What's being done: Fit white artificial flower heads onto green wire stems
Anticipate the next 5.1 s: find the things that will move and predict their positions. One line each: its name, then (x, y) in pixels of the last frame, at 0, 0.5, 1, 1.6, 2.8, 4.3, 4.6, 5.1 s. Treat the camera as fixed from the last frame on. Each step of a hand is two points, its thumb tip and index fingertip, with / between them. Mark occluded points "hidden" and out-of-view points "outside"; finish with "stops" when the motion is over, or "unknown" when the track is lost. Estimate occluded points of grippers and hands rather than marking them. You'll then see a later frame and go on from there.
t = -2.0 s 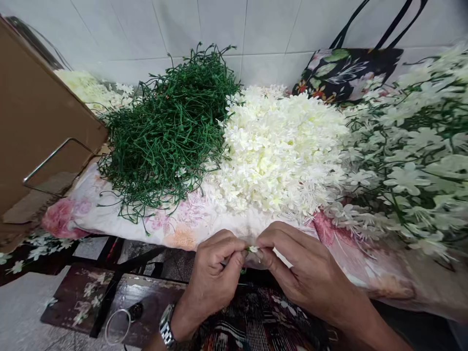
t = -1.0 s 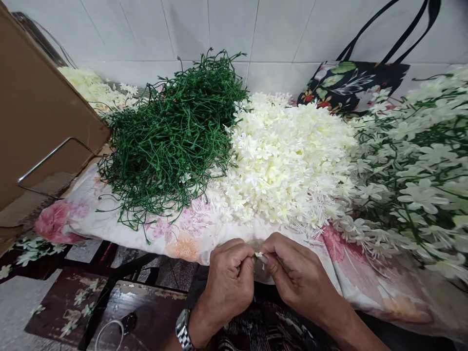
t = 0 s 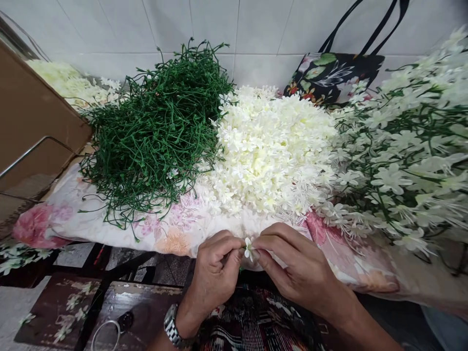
green wire stem: (242, 248) (246, 243) (245, 245) (246, 255) (244, 256) (223, 239) (220, 227) (230, 226)
white artificial flower head: (248, 248) (249, 241) (249, 243) (253, 255) (250, 256) (211, 236) (209, 233) (205, 228)
left hand: (237, 245)/(246, 260) (234, 244)/(246, 258) (236, 245)/(247, 258) (243, 252)/(251, 274) (239, 256)/(252, 264) (229, 234)/(232, 237) (221, 228)/(236, 216) (222, 223)/(241, 217)
right hand: (263, 249)/(255, 251) (257, 243)/(250, 250) (258, 244)/(249, 251) (264, 257)/(254, 261) (259, 255)/(253, 263) (304, 232)/(291, 232) (304, 226)/(298, 231) (310, 228)/(301, 232)

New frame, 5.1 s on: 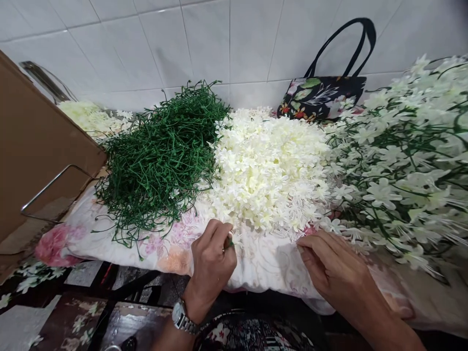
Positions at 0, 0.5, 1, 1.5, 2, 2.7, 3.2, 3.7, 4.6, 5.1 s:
green wire stem: (227, 244) (213, 250) (215, 264) (218, 268) (224, 273) (227, 263) (224, 284) (236, 291) (230, 282) (224, 274)
white artificial flower head: (202, 246) (198, 241) (199, 263) (204, 277) (213, 283) (211, 263) (234, 286) (245, 294) (239, 279) (220, 273)
small white artificial flower head: (233, 235) (225, 248) (231, 263) (232, 266) (234, 270) (249, 258) (255, 271) (250, 271) (240, 263) (236, 265)
left hand: (220, 241)/(237, 235) (226, 246)/(215, 245) (227, 259)/(224, 261) (230, 265)/(233, 263) (230, 267)/(238, 271) (235, 260)/(245, 263) (238, 278)/(258, 266) (230, 285)/(257, 274) (228, 282)/(247, 278) (230, 270)/(237, 273)
right hand: (305, 246)/(297, 250) (257, 255)/(253, 264) (244, 262)/(239, 275) (244, 265)/(241, 278) (242, 266)/(239, 279) (257, 259)/(248, 260) (261, 270)/(254, 276) (259, 271)/(250, 280) (248, 262)/(239, 270) (255, 276)/(244, 269)

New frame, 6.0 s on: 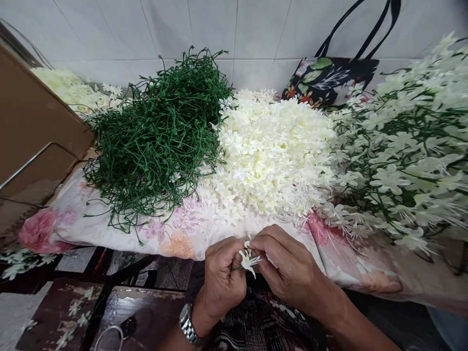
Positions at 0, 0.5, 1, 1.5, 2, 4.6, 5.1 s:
green wire stem: (238, 265) (222, 259) (222, 255) (222, 253) (222, 257) hidden hidden
white artificial flower head: (248, 261) (224, 250) (223, 245) (222, 243) (221, 248) hidden hidden
small white artificial flower head: (248, 243) (245, 253) (248, 246) (243, 243) (245, 245) hidden hidden
left hand: (240, 257)/(254, 264) (240, 250)/(242, 259) (240, 246)/(244, 253) (237, 243)/(237, 255) (238, 245)/(242, 249) (235, 248)/(250, 253) (166, 232)/(178, 229)
right hand: (260, 248)/(251, 258) (255, 254)/(249, 262) (257, 248)/(251, 256) (252, 242)/(244, 252) (254, 248)/(249, 253) unknown

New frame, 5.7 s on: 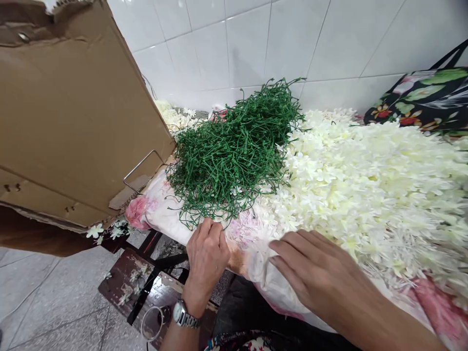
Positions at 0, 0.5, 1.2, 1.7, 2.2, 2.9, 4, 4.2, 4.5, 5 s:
green wire stem: (214, 222) (233, 240) (244, 242) (241, 227) (272, 282) (276, 242) (277, 290) (281, 295) (275, 294) (284, 304)
white artificial flower head: hidden hidden hidden hidden hidden (281, 238) (298, 273) (301, 274) (298, 271) (313, 273)
left hand: (215, 231)/(223, 237) (224, 245)/(234, 252) (231, 244)/(237, 237) (240, 251)/(244, 251) (273, 251)/(277, 249) (273, 242)/(286, 240) (298, 269)/(303, 272) (297, 267)/(307, 277) (301, 267)/(292, 268) (301, 270)/(310, 273)
right hand: (281, 254)/(274, 262) (250, 230)/(246, 238) (260, 233)/(255, 241) (255, 214)/(251, 220) (280, 284)/(279, 295) (330, 277)/(326, 284) (312, 274)/(300, 285) (314, 273)/(301, 284) (313, 278)/(308, 265) (330, 277)/(316, 280)

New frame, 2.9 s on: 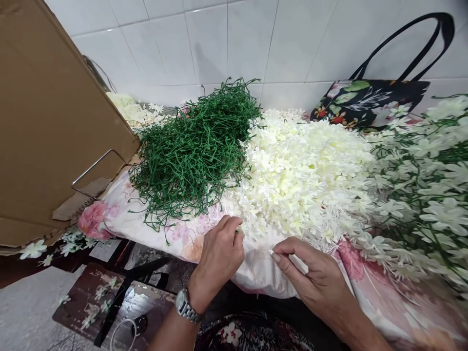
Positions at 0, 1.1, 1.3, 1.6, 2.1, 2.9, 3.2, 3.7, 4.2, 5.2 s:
green wire stem: (238, 231) (233, 274) (237, 278) (231, 278) (240, 285) (265, 259) (262, 285) (257, 282) (257, 281) (247, 291)
white artificial flower head: (242, 227) (251, 255) (254, 256) (251, 253) (263, 253) (278, 257) (276, 256) (274, 250) (270, 250) (270, 260)
left hand: (236, 232)/(247, 228) (252, 252)/(255, 254) (252, 250)/(259, 257) (252, 249)/(247, 252) (255, 253)/(263, 254) (261, 259)/(272, 244) (262, 255)/(270, 266) (267, 252)/(269, 265) (264, 254)/(268, 265) (268, 255)/(266, 262)
right hand: (277, 254)/(274, 260) (261, 254)/(254, 266) (263, 252)/(255, 264) (262, 257)/(258, 246) (275, 253)/(266, 258) (289, 257)/(288, 268) (288, 254)/(284, 263) (285, 251)/(281, 259) (281, 250)/(278, 261) (283, 263)/(280, 251)

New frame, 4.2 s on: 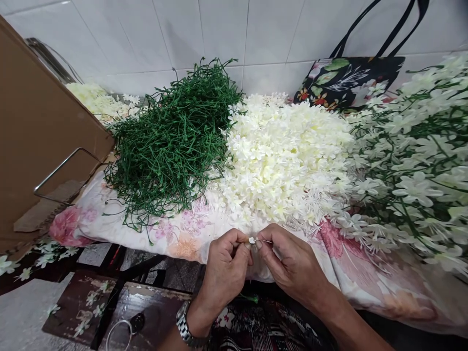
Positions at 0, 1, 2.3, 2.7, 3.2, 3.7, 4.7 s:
green wire stem: (241, 273) (230, 285) (238, 280) (240, 279) (234, 284) (240, 277) (244, 275)
white artificial flower head: (253, 241) (252, 251) (252, 247) stops
right hand: (263, 240)/(260, 252) (264, 253)/(261, 241) (258, 245)/(254, 250) (260, 243)/(256, 251) (259, 244)/(254, 247) (262, 244)/(257, 249) (260, 244)/(253, 251)

